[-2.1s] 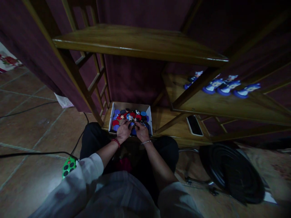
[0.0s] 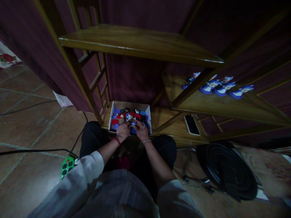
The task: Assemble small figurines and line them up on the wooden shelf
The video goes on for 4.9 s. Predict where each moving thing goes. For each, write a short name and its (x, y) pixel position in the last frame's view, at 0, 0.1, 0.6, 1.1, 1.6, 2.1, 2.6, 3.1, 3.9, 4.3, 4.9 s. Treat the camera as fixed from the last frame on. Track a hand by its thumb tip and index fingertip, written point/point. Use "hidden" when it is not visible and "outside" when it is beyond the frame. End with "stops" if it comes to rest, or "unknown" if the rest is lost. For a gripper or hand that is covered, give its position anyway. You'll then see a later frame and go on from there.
left hand: (129, 126)/(130, 125) (129, 126)/(129, 125) (127, 124)/(129, 124) (122, 122)/(122, 119) (121, 118)/(121, 113) (120, 115)/(120, 114) (120, 111)/(120, 112) (120, 111)/(120, 111) (119, 110)/(120, 111) (119, 111)/(121, 109) (121, 119)/(123, 116)

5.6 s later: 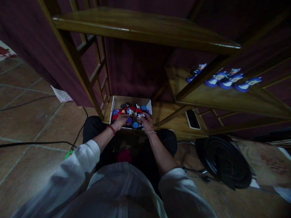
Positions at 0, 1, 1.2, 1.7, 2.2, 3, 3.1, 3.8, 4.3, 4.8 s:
right hand: (141, 115)/(141, 113) (137, 116)/(138, 113) stops

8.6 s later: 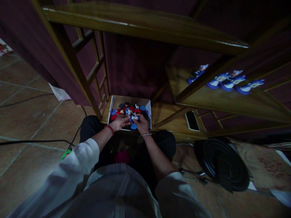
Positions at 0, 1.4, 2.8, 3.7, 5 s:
right hand: (134, 119)/(135, 116) (132, 119)/(129, 115) (131, 119)/(128, 114) (132, 119)/(130, 115) (134, 117)/(132, 113)

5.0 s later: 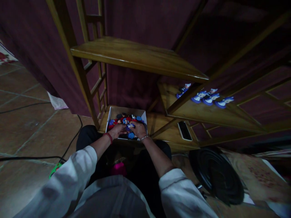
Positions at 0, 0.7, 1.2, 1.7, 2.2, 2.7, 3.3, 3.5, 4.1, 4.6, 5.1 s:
small white and blue figurine: (131, 125) (134, 121) (135, 120) (134, 123) (133, 125) (134, 125) (134, 122) (134, 123) (135, 123) (135, 119) (135, 119)
round purple figurine base: (128, 128) (130, 123) (130, 122) (130, 125) (130, 128) (130, 128) (131, 126) (130, 126) (131, 125) (131, 122) (131, 122)
right hand: (131, 127)/(129, 123) (132, 123)/(131, 119) (133, 122)/(133, 117) (131, 125)/(131, 121) (131, 127)/(130, 123) (132, 127)/(131, 122) (132, 125)/(133, 121) (132, 125)/(133, 121) (132, 126)/(133, 121) (132, 121)/(134, 118) unknown

